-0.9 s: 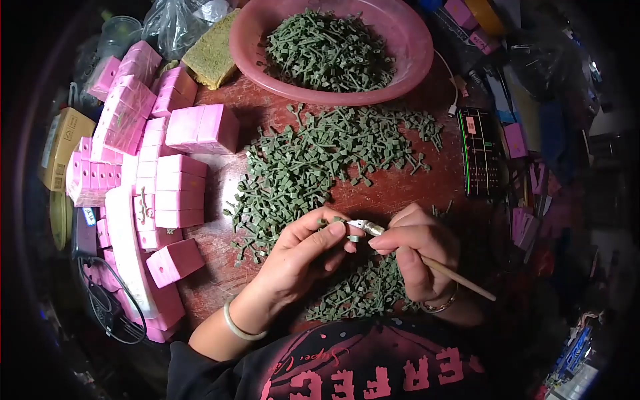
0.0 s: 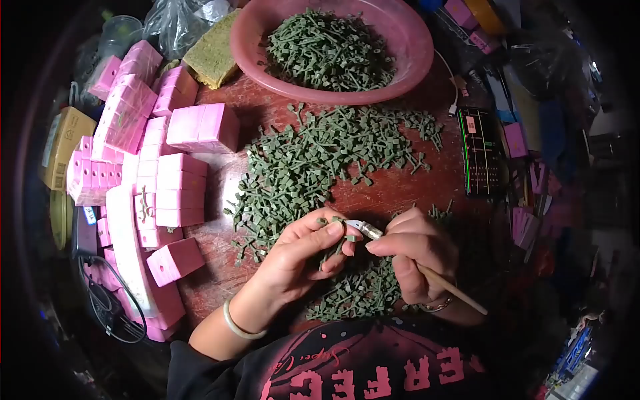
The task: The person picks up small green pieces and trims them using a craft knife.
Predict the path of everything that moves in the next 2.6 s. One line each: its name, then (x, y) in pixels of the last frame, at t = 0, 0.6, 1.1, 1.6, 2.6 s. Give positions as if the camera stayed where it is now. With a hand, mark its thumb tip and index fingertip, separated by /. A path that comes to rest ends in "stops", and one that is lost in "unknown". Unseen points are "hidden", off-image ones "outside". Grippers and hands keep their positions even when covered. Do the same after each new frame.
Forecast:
craft knife with wooden handle: (417, 265) (413, 269) (413, 267) (412, 268) (488, 245)
bunch of small green pieces: (337, 237) (336, 237) (334, 237) (335, 237) (338, 221)
left hand: (334, 225)/(349, 231) (334, 226)/(347, 231) (331, 225)/(346, 229) (333, 224)/(346, 231) (328, 197)/(348, 207)
right hand: (392, 249)/(378, 246) (388, 257)/(373, 248) (385, 250)/(375, 246) (380, 251)/(373, 248) (497, 248)/(463, 221)

